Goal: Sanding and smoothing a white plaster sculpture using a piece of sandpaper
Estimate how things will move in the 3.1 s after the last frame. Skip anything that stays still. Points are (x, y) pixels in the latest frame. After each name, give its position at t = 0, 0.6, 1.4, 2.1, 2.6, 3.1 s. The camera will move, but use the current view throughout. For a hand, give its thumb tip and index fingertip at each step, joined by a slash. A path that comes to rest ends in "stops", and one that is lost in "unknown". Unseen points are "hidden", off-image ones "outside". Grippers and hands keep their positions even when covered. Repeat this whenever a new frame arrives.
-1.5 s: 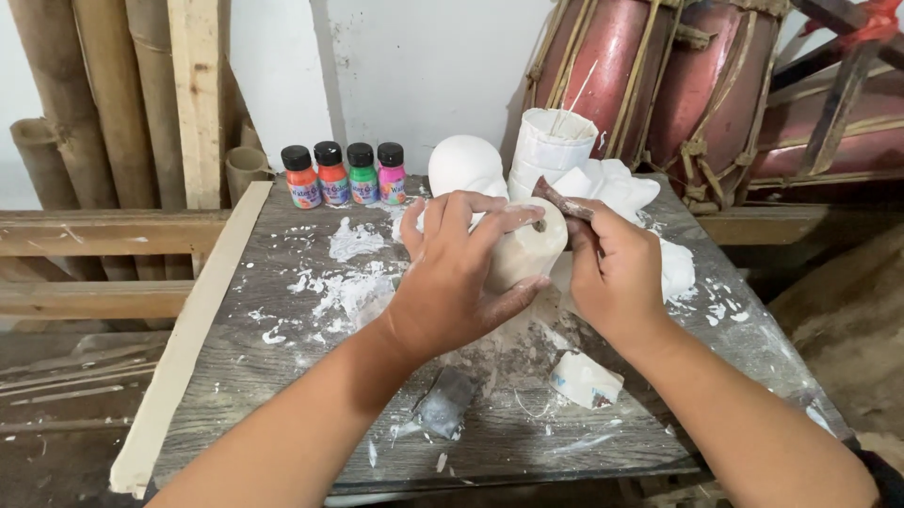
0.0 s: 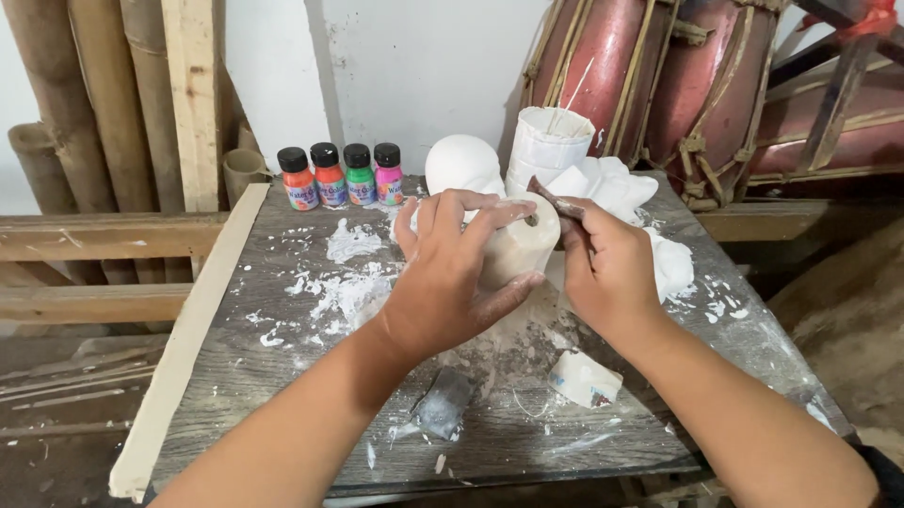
right hand: (568, 224)/(547, 205) (569, 223)/(554, 202) (581, 221)/(571, 199) (577, 221)/(566, 198) (570, 219)/(550, 194) (564, 228)/(539, 207)

